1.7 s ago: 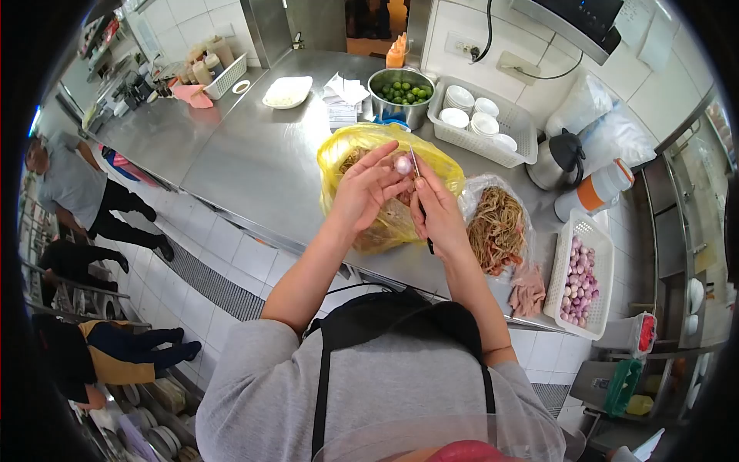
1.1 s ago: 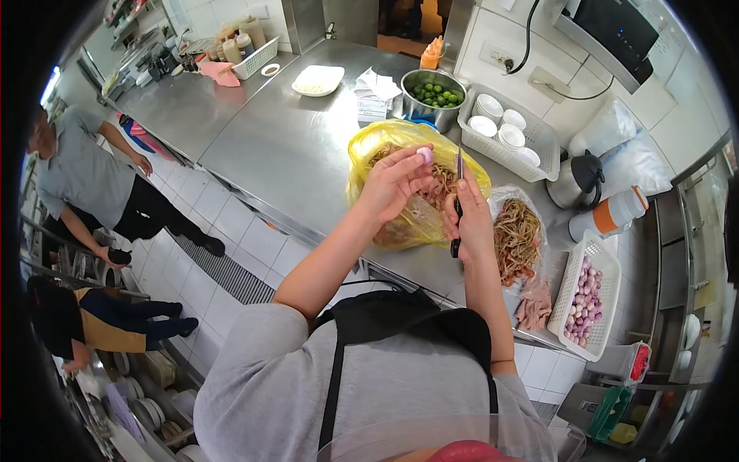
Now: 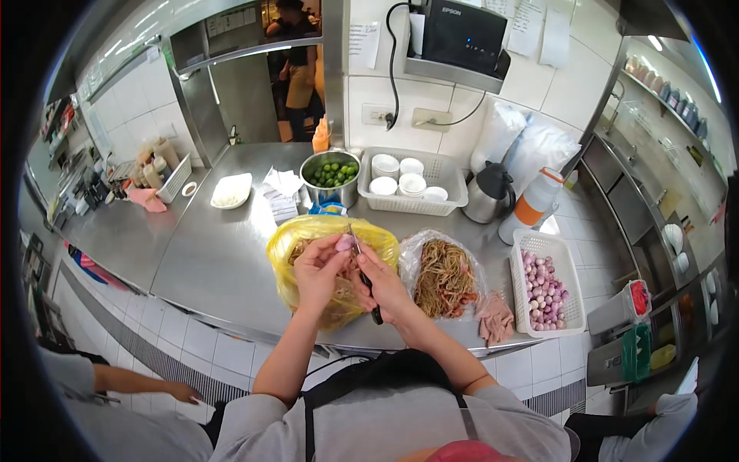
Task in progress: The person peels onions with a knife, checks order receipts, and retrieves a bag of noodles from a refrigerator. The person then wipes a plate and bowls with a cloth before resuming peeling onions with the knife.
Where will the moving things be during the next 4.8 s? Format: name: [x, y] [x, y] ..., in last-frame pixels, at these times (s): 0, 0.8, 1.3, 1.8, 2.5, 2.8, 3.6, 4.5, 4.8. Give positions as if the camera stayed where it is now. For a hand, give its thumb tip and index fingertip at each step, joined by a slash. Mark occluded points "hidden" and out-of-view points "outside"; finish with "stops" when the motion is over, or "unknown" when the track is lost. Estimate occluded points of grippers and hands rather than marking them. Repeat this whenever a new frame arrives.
small purple onion: [344, 243] [327, 241] [327, 244] [315, 244] [309, 241] [318, 247] hidden hidden hidden
black-handled knife: [364, 275] [354, 277] [353, 275] [363, 271] [375, 283] [373, 263] [526, 282] [445, 271] [447, 291]
left hand: [346, 254]/[340, 235] [327, 250]/[323, 232] [317, 250]/[320, 235] [308, 246]/[317, 235] [311, 246]/[312, 231] [312, 250]/[316, 234] [523, 270]/[519, 270] [427, 295]/[422, 292] [408, 309]/[407, 306]
right hand: [362, 257]/[351, 239] [343, 264]/[338, 240] [344, 260]/[336, 243] [352, 254]/[347, 236] [339, 263]/[337, 238] [345, 259]/[348, 246] [525, 293]/[543, 271] [452, 271]/[448, 252] [544, 256]/[545, 256]

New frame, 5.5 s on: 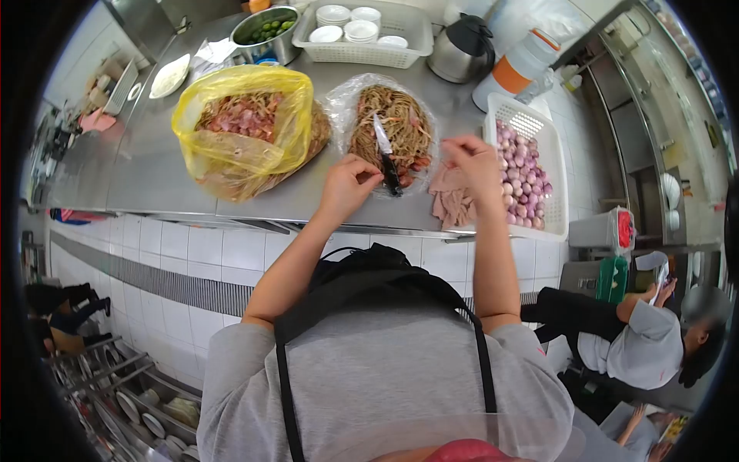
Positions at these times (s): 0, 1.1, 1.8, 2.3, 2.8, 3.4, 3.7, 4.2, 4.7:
small dusty-pink cloth: [451, 195] [456, 214] [456, 197] hidden hidden hidden hidden hidden hidden
white order receipt: hidden hidden hidden hidden [41, 295] [52, 175] hidden hidden hidden
white order receipt: hidden hidden hidden hidden hidden [42, 263] [45, 242] [40, 232] [41, 279]
left hand: [379, 178]/[376, 175] [456, 211]/[475, 186] [456, 212]/[465, 191] [175, 138]/[186, 118] [48, 326]/[45, 279] [40, 269]/[40, 262] [43, 245]/[44, 241] [38, 240]/[39, 234] [41, 286]/[41, 281]
right hand: [447, 145]/[446, 143] [468, 208]/[466, 201] unknown

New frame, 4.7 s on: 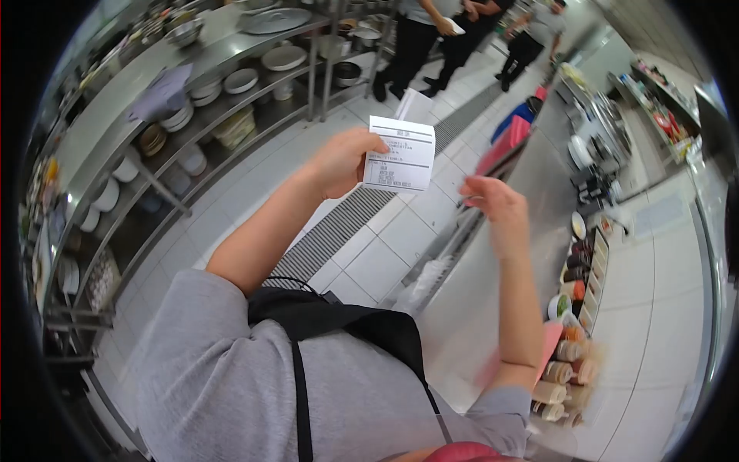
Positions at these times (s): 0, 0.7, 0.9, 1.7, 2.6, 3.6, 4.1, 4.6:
white order receipt: [400, 155] [93, 235] [58, 255] hidden hidden hidden hidden hidden
white order receipt: [413, 109] [79, 170] [59, 192] [56, 167] [51, 173] [54, 136] [94, 106] [208, 36]
left hand: [383, 146]/[401, 147] [86, 245]/[94, 238] [54, 260]/[56, 246] unknown
right hand: [493, 180]/[473, 178] [80, 168]/[81, 163] [61, 190]/[62, 186] [56, 164]/[57, 162] [50, 174]/[52, 171] [53, 141]/[56, 134] [89, 116]/[96, 106] [201, 48]/[212, 42]

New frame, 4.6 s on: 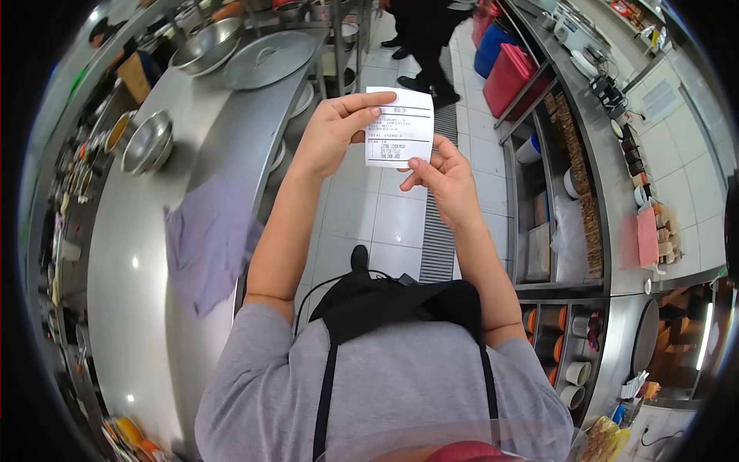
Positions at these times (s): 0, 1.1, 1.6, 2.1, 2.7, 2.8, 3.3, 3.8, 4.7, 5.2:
white order receipt: [400, 128] [487, 11] outside outside outside outside hidden hidden hidden hidden
left hand: [376, 111]/[390, 98] [478, 6]/[477, 5] outside outside outside outside outside outside [480, 151]/[479, 152] [468, 354]/[469, 356]
right hand: [413, 159]/[412, 139] [495, 12]/[494, 11] outside outside outside outside outside outside outside [289, 105]/[296, 90]

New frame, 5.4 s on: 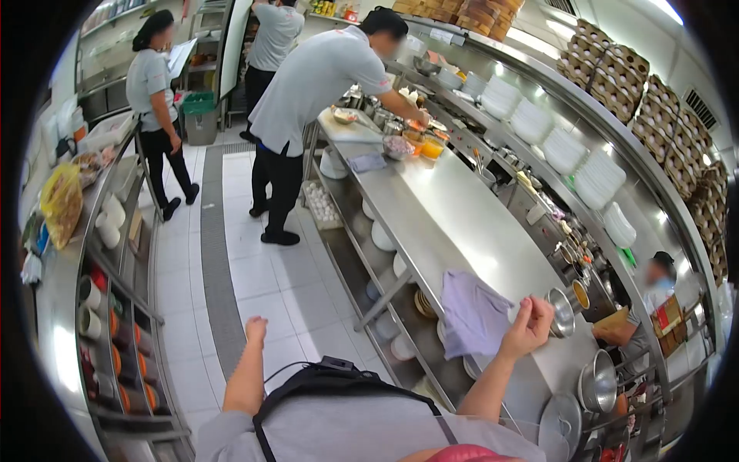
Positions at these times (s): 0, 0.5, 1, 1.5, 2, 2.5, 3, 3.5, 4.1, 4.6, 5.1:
left hand: [263, 320]/[258, 317] [237, 311]/[236, 312] [295, 223]/[293, 224] [326, 310]/[327, 312] [344, 439]/[345, 437] outside unknown
right hand: [529, 303]/[523, 307] [484, 227]/[488, 220] [429, 234]/[430, 229] [321, 447]/[336, 441] unknown

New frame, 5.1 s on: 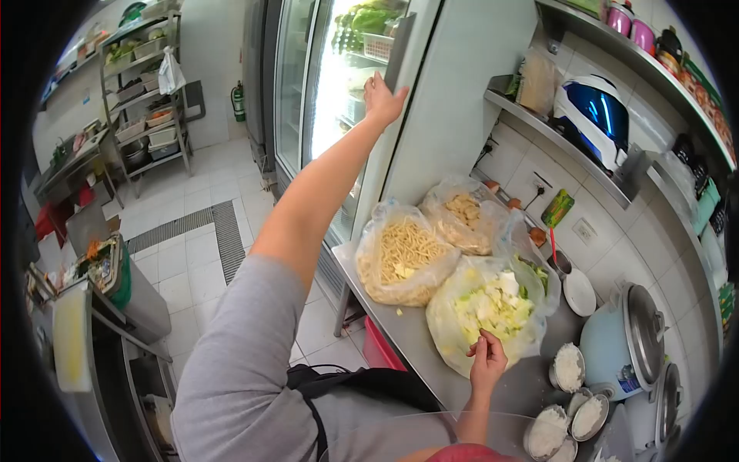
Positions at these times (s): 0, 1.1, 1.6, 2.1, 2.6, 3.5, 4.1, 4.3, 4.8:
glass refrigerator door: [352, 115] [230, 93] [228, 95] [266, 77] [344, 130] hidden hidden hidden hidden
small clear bag of noodles: hidden hidden [369, 83] [389, 166] [449, 430] hidden hidden hidden hidden
left hand: [405, 89]/[378, 75] [172, 93]/[184, 88] [166, 99]/[175, 92] [220, 98]/[234, 95] [393, 116]/[385, 98] unknown
right hand: [481, 338]/[481, 331] [359, 99]/[373, 95] [366, 79]/[375, 85] [394, 175]/[393, 167] [431, 448]/[452, 436] unknown

